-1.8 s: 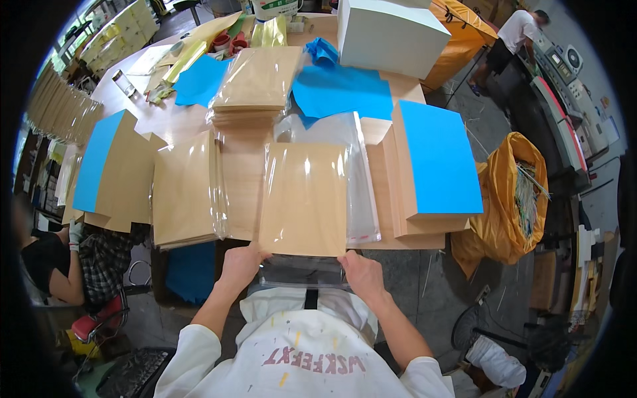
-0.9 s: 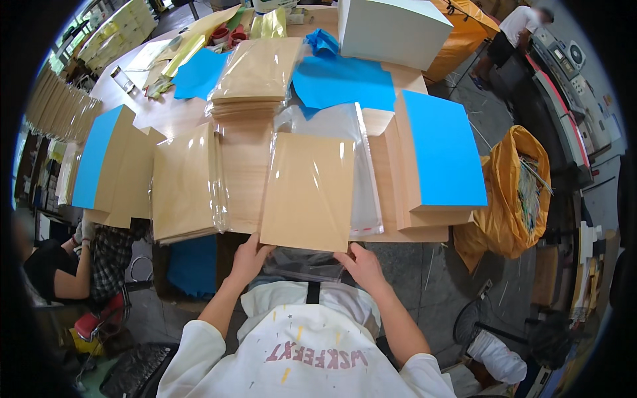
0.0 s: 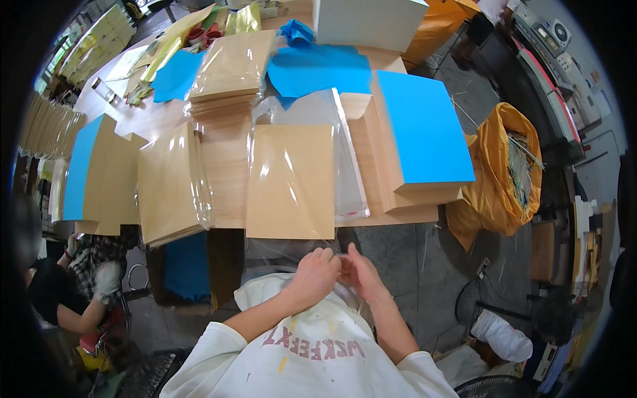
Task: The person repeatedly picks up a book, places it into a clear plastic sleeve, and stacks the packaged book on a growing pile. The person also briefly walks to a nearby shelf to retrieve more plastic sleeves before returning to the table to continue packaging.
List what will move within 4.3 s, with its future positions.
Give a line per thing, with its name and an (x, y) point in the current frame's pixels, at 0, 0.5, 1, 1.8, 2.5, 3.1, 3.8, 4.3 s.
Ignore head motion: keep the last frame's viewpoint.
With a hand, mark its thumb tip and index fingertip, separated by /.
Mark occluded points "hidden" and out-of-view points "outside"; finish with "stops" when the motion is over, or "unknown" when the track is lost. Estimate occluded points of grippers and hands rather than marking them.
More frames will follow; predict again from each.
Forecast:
tan book in clear plastic sleeve: (291, 181) (285, 185) (276, 186) (284, 204) (286, 201) (185, 192) (167, 183) (188, 179)
left hand: (337, 273)/(334, 270) (180, 292)/(185, 291) (255, 255)/(253, 247) (251, 243)/(252, 256) (275, 236)/(261, 238) (163, 227)/(171, 239) (145, 213)/(143, 212) (404, 180)/(418, 146)
right hand: (347, 247)/(332, 257) (339, 229)/(326, 237) (337, 257)/(330, 244) (350, 245)/(346, 258) (337, 232)/(334, 239) (246, 221)/(256, 225) (215, 222)/(226, 236) (317, 249)/(316, 256)

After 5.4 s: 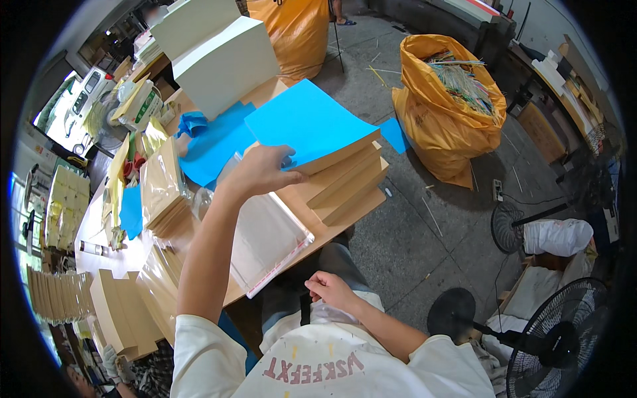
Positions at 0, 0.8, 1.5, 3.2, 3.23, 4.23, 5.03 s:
tan book: (338, 157) (338, 155) (342, 174) (352, 163) (352, 164) (314, 129) (309, 134)
blue paper sheet: (311, 123) (310, 123) (313, 131) (302, 128) (301, 129) (216, 145) (216, 145)
bunch of clear plastic sleeves: (266, 233) (266, 233) (266, 233) (266, 233) (266, 233) (266, 233) (244, 221)
left hand: (303, 177)/(289, 161) (303, 177)/(289, 155) (309, 200)/(298, 168) (324, 175)/(306, 160) (323, 173)/(306, 159) (256, 194)/(251, 197) (284, 210)/(285, 216)
right hand: (306, 283)/(309, 288) (307, 283)/(311, 288) (307, 281)/(311, 286) (360, 131)/(341, 136) (359, 131)/(341, 135) (350, 148)/(346, 143) (338, 151)/(333, 144)

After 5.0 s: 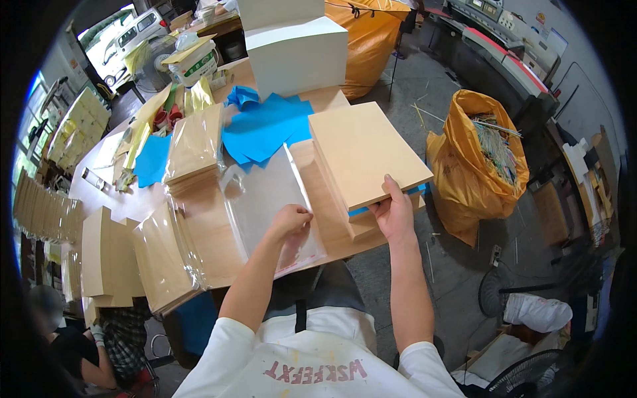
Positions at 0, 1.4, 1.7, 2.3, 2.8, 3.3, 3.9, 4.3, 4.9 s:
tan book: (367, 153) (368, 153) (369, 153) (370, 154) (368, 154) (368, 149) (382, 144) (374, 143) (374, 145)
bunch of clear plastic sleeves: (269, 211) (271, 215) (272, 213) (271, 213) (269, 215) (240, 217) (54, 214) (78, 246) (87, 281)
left hand: (311, 214)/(308, 219) (294, 212)/(294, 208) (315, 212)/(307, 212) (312, 214)/(305, 213) (291, 216)/(287, 207) (228, 199)/(229, 184) (28, 226)/(25, 210) (92, 265)/(94, 259) (102, 259)/(100, 257)
right hand: (390, 178)/(384, 170) (391, 178)/(385, 172) (392, 177)/(387, 171) (390, 177)/(385, 170) (392, 177)/(385, 171) (395, 175)/(389, 168) (406, 170)/(401, 169) (405, 169)/(397, 163) (401, 172)/(396, 169)

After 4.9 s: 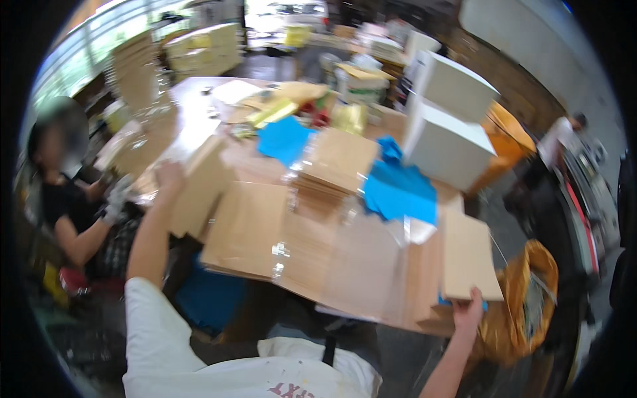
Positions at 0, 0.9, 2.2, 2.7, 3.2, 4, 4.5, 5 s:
tan book: (469, 257) (371, 363) (374, 346) (375, 340) (385, 333) (383, 320) (380, 313) (364, 299)
clear plastic sleeve: (364, 267) (364, 261) (368, 255) (366, 254) (369, 251) (375, 248) (376, 277) (361, 293)
left hand: (178, 175)/(176, 171) (350, 302)/(353, 292) (333, 287)/(324, 286) (333, 288)/(338, 293) (341, 312)/(350, 293) (348, 268)/(363, 275) (339, 302)/(353, 306) (343, 320)/(343, 309)
right hand: (475, 287)/(471, 283) outside/(394, 386) (387, 385)/(385, 373) (385, 382)/(386, 365) (392, 377)/(396, 361) (388, 362)/(386, 350) (380, 357)/(383, 346) (363, 339)/(357, 331)

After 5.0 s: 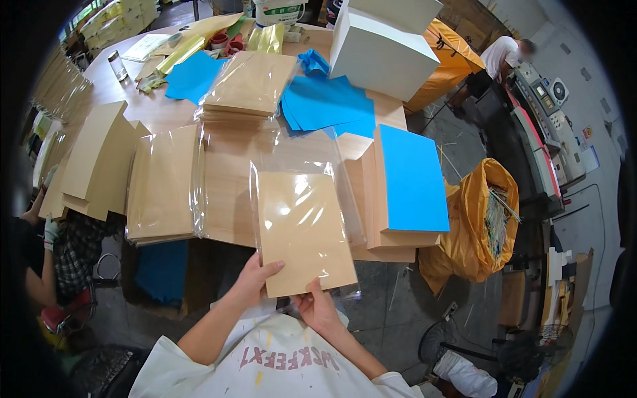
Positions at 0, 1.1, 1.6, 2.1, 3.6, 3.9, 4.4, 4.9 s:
tan book: (304, 233) (288, 217) (286, 216) (284, 214) (285, 205) stops
clear plastic sleeve: (302, 225) (287, 222) (286, 221) (283, 221) (283, 212) stops
left hand: (283, 263)/(282, 249) (246, 254)/(255, 255) (248, 267)/(234, 260) (246, 266)/(243, 261) (316, 294)/(316, 290) (291, 301)/(289, 298) (136, 305)/(142, 306) (229, 265)/(227, 262)
right hand: (313, 280)/(305, 271) (319, 292)/(314, 295) (312, 277)/(325, 277) (313, 273)/(312, 279) (324, 265)/(313, 281) (312, 264)/(301, 274) (319, 277)/(324, 270) (312, 290)/(310, 281)

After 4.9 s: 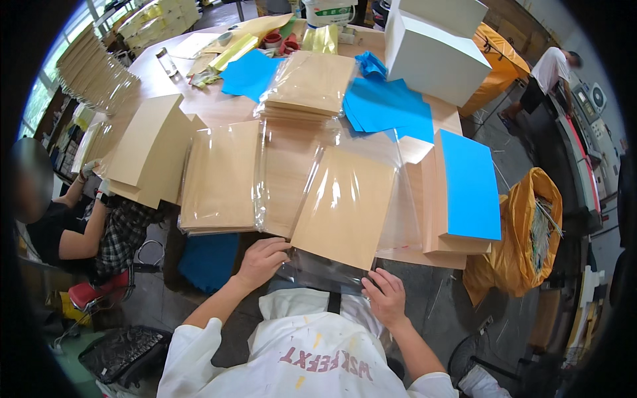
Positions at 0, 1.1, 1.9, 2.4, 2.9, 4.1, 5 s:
tan book: (344, 207) (349, 223) (226, 174) (234, 175) stops
clear plastic sleeve: (342, 213) (349, 223) (226, 174) (234, 175) stops
blue paper sheet: (470, 186) (470, 186) (470, 186) (470, 186) (474, 186) (475, 176) (467, 169)
tan book: hidden hidden hidden hidden (473, 228) (478, 211) (467, 210)
left hand: (285, 260)/(284, 258) (312, 247)/(302, 256) (185, 202)/(187, 202) (404, 220)/(409, 193) (444, 220)/(451, 200) (456, 204)/(449, 189) (447, 189)/(442, 182)
right hand: (366, 291)/(365, 282) (377, 262)/(372, 270) (244, 209)/(262, 217) (373, 278)/(371, 282) (412, 276)/(406, 278) (475, 239)/(465, 234) (483, 223)/(469, 211)

